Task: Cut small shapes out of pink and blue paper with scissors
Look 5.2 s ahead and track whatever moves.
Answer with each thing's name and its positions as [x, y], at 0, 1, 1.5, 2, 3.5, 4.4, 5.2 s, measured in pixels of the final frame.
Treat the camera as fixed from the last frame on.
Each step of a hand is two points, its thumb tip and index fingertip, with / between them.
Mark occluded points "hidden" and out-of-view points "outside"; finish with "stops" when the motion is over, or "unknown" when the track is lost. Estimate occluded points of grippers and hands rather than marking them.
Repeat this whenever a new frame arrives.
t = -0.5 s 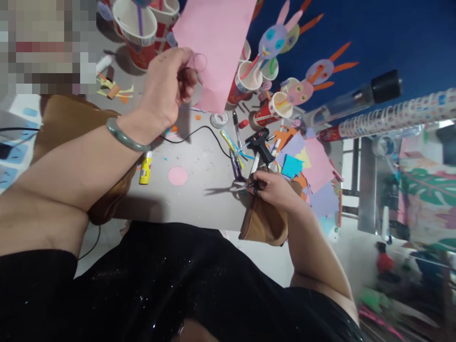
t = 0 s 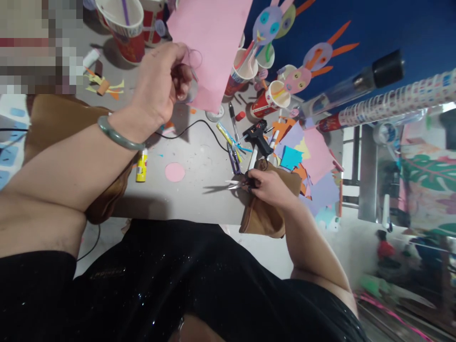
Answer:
pink paper sheet: [212, 46] [237, 72] [249, 86] [230, 83] [225, 83] stops
black-handled scissors: [239, 183] [274, 118] [285, 123] [293, 122] [235, 130] stops
left hand: [185, 53]/[191, 60] [219, 98]/[217, 108] [232, 117]/[225, 117] [229, 104]/[218, 108] [232, 108]/[223, 110] [234, 110]/[224, 107] [232, 108]/[221, 110]
right hand: [247, 185]/[250, 185] [243, 120]/[261, 120] [255, 122]/[264, 122] [265, 120]/[262, 121] [220, 140]/[220, 151] [222, 140]/[224, 154] [219, 142]/[228, 155]

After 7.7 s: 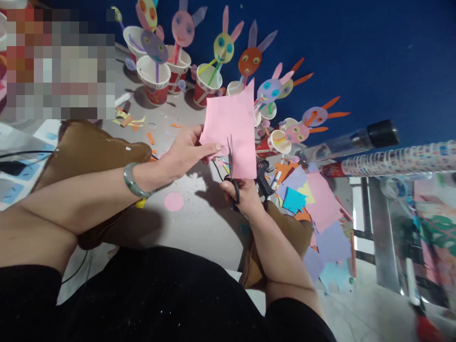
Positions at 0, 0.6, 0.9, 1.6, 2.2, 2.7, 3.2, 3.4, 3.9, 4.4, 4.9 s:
pink paper sheet: [232, 129] [229, 130] [230, 129] [233, 133] [235, 133] [224, 110] [230, 117] [232, 120] [237, 131] stops
black-handled scissors: [232, 171] [227, 172] [228, 172] [229, 172] [229, 173] [232, 185] [228, 175] [229, 175] [233, 178] stops
left hand: [226, 146]/[217, 142] [230, 156]/[219, 149] [229, 157]/[218, 151] [230, 155]/[222, 142] [229, 153]/[222, 144] [217, 132]/[213, 128] [222, 140]/[214, 140] [223, 142]/[216, 141] [226, 153]/[212, 154] [223, 154]/[218, 152] [222, 154]/[220, 150]
right hand: [216, 180]/[229, 195] [212, 183]/[225, 193] [211, 184]/[225, 191] [213, 184]/[230, 195] [214, 184]/[231, 196] [223, 207]/[229, 205] [218, 194]/[230, 200] [219, 193]/[232, 200] [226, 195]/[237, 202] [228, 196]/[239, 202] [228, 195]/[241, 202]

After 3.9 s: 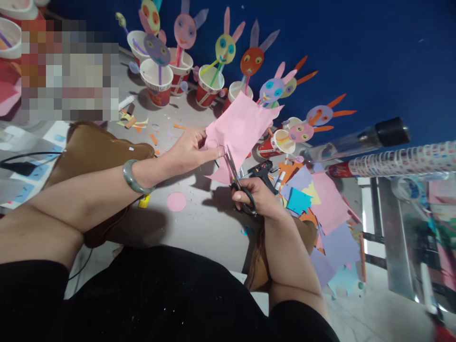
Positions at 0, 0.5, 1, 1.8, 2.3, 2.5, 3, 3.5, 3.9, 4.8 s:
pink paper sheet: [239, 131] [242, 130] [241, 131] [239, 131] [239, 129] [240, 131] [245, 134] [246, 134] [251, 136] [253, 143]
left hand: [228, 153]/[214, 154] [225, 154]/[220, 153] [225, 154]/[222, 150] [227, 156]/[224, 154] [227, 156]/[224, 153] [228, 158]/[224, 156] [226, 157]/[224, 150] [225, 156]/[224, 150] [226, 161]/[227, 153] [227, 150]/[226, 147]

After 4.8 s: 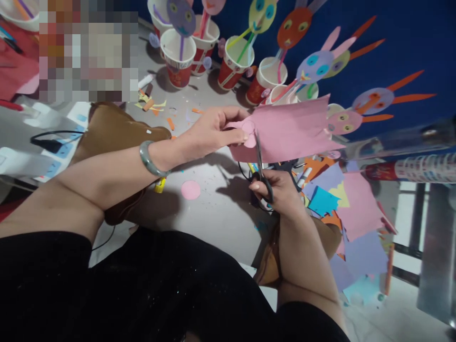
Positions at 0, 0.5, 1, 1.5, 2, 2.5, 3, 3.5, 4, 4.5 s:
pink paper sheet: [286, 131] [281, 123] [282, 133] [282, 137] [281, 140] [279, 148] [277, 150] [274, 156] [275, 154] [260, 145]
black-handled scissors: [260, 166] [256, 166] [254, 170] [256, 170] [255, 170] [255, 170] [255, 171] [253, 173] [252, 172] [291, 158]
left hand: [252, 137]/[252, 134] [258, 146]/[249, 138] [247, 147]/[238, 150] [246, 150]/[237, 152] [248, 149]/[235, 153] [245, 155]/[234, 158] [243, 154]/[236, 158] [241, 158]/[239, 164] [240, 156]/[241, 162] [244, 156]/[246, 163]
right hand: [244, 182]/[262, 191] [239, 182]/[257, 190] [238, 184]/[256, 188] [241, 185]/[259, 189] [241, 185]/[261, 190] [239, 187]/[258, 191] [240, 187]/[260, 192] [239, 188]/[258, 193] [238, 186]/[257, 194] [256, 167]/[265, 170]

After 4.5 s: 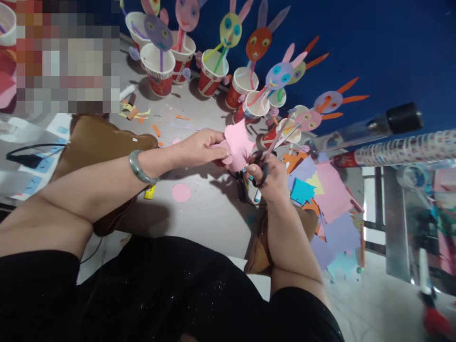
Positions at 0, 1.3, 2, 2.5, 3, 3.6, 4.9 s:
pink paper sheet: [239, 144] [301, 191] stops
black-handled scissors: [267, 154] [272, 156] [271, 153] [275, 156] [250, 159] [238, 160] [240, 162]
small pink paper cutout: hidden [230, 165] [234, 168] [234, 155] [231, 137] [231, 139] [230, 141]
left hand: [227, 156]/[229, 161] [232, 173]/[236, 168] [230, 151]/[234, 142] [243, 169]/[229, 164] [236, 148]/[228, 151] [235, 149]/[227, 155] [236, 151]/[226, 156]
right hand: [238, 164]/[248, 167] [241, 173]/[258, 166] [237, 166]/[249, 163] [239, 157]/[251, 160] [229, 170]/[233, 169] [221, 176]/[228, 179] [223, 176]/[230, 180]

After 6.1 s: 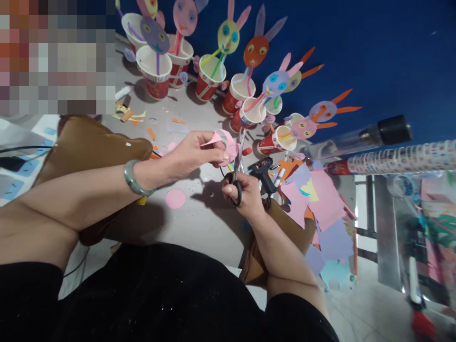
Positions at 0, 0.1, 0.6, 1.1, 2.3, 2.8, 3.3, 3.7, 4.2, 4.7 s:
left hand: [231, 156]/[217, 159] [230, 156]/[216, 158] [230, 154]/[219, 158] [229, 151]/[220, 154] [230, 150]/[219, 151] [234, 149]/[223, 143] [235, 156]/[225, 150] stops

